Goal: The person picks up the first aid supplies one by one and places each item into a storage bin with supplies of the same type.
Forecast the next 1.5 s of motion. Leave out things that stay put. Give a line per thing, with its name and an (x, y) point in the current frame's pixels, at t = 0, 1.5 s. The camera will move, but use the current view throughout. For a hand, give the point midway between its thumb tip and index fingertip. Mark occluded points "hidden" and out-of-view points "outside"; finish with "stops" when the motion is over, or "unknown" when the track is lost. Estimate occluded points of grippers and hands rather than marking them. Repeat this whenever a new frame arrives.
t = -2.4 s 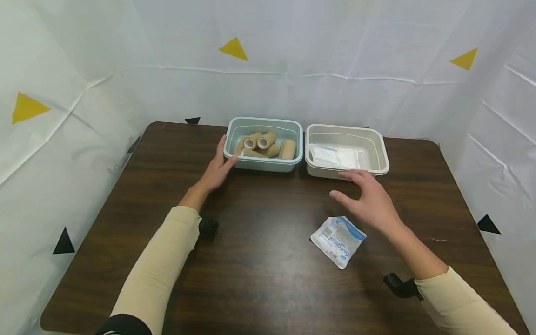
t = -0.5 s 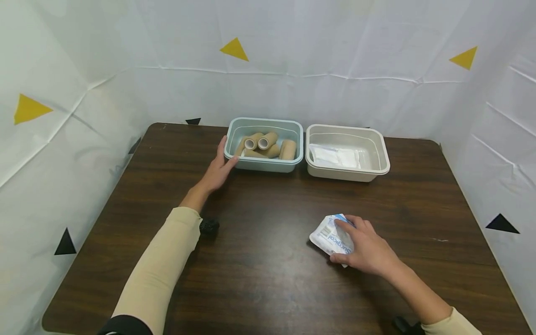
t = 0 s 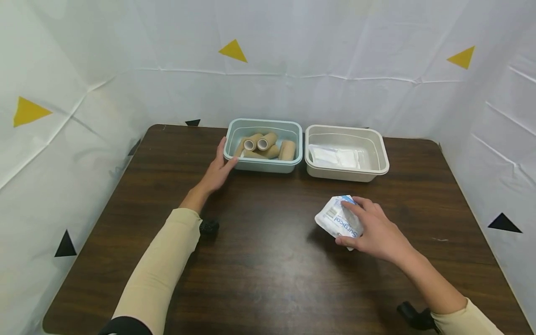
blue and white surgical dressing packet: (342, 220) (352, 147)
right hand: (337, 218) (348, 149)

